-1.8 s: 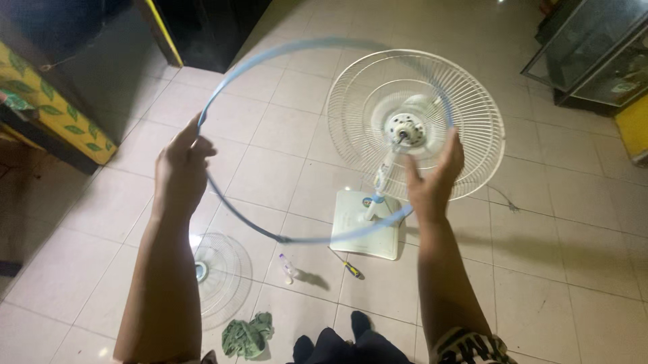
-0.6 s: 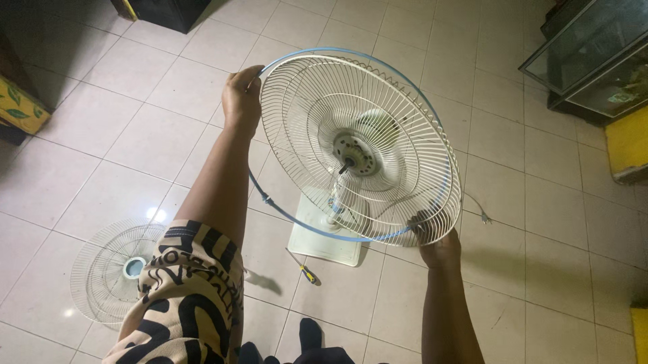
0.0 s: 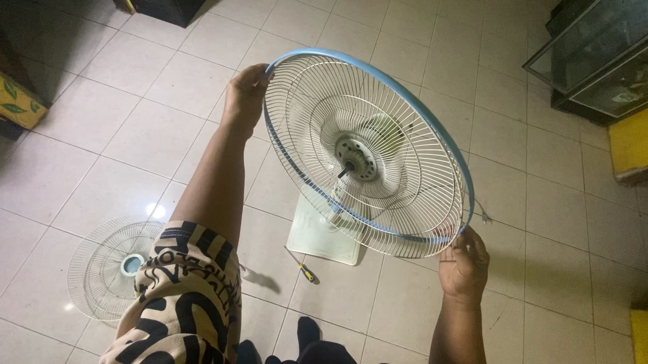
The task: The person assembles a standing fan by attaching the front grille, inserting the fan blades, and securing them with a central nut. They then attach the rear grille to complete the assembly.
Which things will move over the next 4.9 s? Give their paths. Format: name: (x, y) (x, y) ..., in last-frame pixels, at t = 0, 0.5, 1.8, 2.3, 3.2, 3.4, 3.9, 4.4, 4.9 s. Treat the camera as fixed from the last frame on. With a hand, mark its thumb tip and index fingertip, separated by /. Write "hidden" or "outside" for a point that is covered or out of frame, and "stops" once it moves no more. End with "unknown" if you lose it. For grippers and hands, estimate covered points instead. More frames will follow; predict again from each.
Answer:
blue plastic rim ring: (369, 145) (363, 146) (338, 165) (358, 151) (357, 184) stops
left hand: (268, 77)/(273, 68) (268, 79)/(274, 70) (266, 132)/(258, 132) (275, 141)/(265, 137) (194, 295)/(188, 288) (151, 351)/(146, 345) outside outside outside
right hand: (455, 240)/(458, 228) (445, 250)/(449, 227) (430, 186)/(426, 175) (423, 180)/(419, 167) (391, 220)/(390, 216) (336, 244)/(335, 242) (242, 285)/(246, 282) outside outside

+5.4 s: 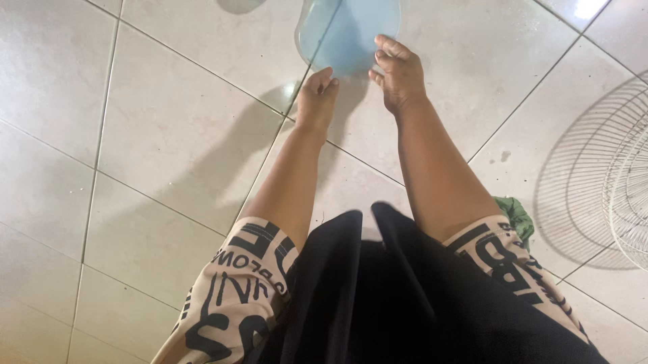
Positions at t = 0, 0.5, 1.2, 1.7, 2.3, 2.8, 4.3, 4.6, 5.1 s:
blue three-blade fan propeller: (349, 20) (398, 40) outside outside outside outside outside outside outside
left hand: (337, 81)/(330, 70) (317, 180)/(310, 163) outside outside outside outside outside outside outside
right hand: (379, 53)/(377, 37) (475, 208)/(479, 190) outside outside outside outside outside outside outside

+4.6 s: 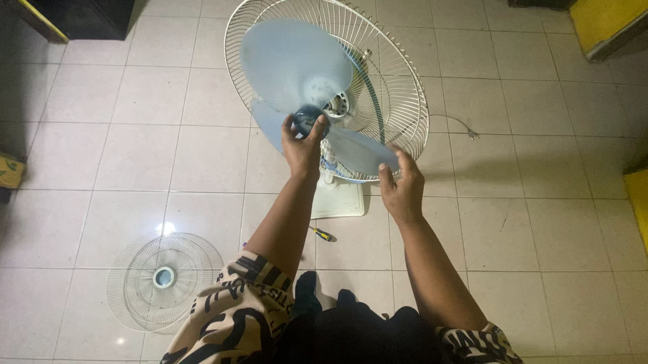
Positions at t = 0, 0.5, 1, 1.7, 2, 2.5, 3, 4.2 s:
blue three-blade fan propeller: (310, 122) (321, 121) (332, 123) stops
small white blade nut: hidden hidden hidden hidden (224, 259) hidden hidden (276, 127)
left hand: (323, 119)/(292, 115) (335, 129)/(300, 117) (315, 149)/(301, 131) (214, 269)/(203, 263) (224, 279)/(213, 273) (238, 281)/(230, 273) (235, 278)/(227, 271) (285, 120)/(269, 81)
right hand: (385, 163)/(390, 146) (356, 149)/(359, 130) (353, 144)/(352, 131) (266, 257)/(262, 253) (272, 265)/(267, 262) (271, 269)/(263, 265) (279, 263)/(274, 260) (301, 137)/(314, 127)

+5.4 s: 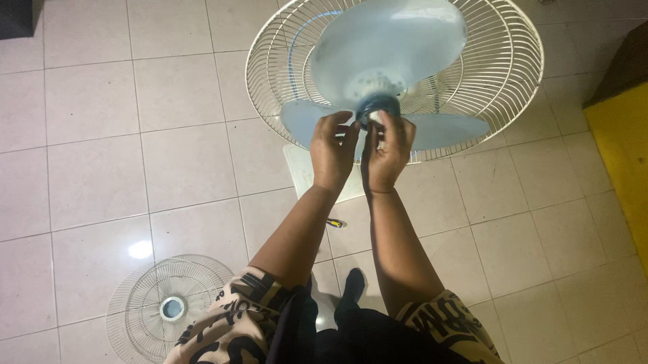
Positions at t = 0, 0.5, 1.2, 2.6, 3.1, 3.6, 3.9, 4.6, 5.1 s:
small white blade nut: (376, 118) (378, 119) (379, 112) (375, 114) (386, 110) (388, 114) (391, 112) (394, 111) (398, 111)
left hand: (354, 123)/(345, 110) (350, 101)/(354, 97) (352, 127)/(351, 122) (361, 128)/(361, 116) (355, 115)/(354, 103) (375, 96)/(370, 91) (368, 96)/(363, 95) (367, 100)/(362, 102) (365, 101)/(359, 102)
right hand: (373, 125)/(383, 113) (369, 124)/(380, 127) (369, 122)/(384, 109) (380, 119)/(373, 126) (368, 115)/(385, 112) (368, 116)/(384, 111) (372, 119)/(394, 110) (373, 116)/(393, 108) (378, 115)/(388, 107)

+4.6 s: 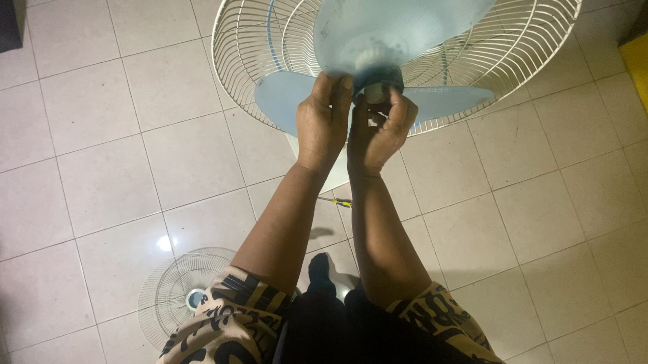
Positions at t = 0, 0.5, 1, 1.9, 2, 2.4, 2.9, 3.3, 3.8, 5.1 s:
right hand: (362, 97)/(382, 86) (366, 96)/(373, 86) (370, 98)/(387, 100) (369, 101)/(386, 97) (367, 103)/(383, 94) (367, 100)/(384, 90) (370, 98)/(385, 95) (367, 99)/(381, 89) (365, 104)/(370, 87) (365, 110)/(363, 95)

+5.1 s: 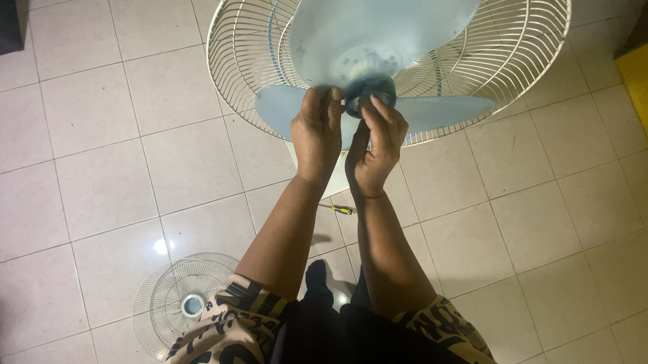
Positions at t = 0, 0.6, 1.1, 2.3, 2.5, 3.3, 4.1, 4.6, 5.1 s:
right hand: (363, 118)/(361, 103) (369, 107)/(379, 95) (363, 116)/(368, 105) (358, 119)/(362, 99) (349, 120)/(358, 97) (354, 127)/(361, 101) (364, 118)/(365, 103) (365, 93)/(365, 108) (356, 100)/(374, 97)

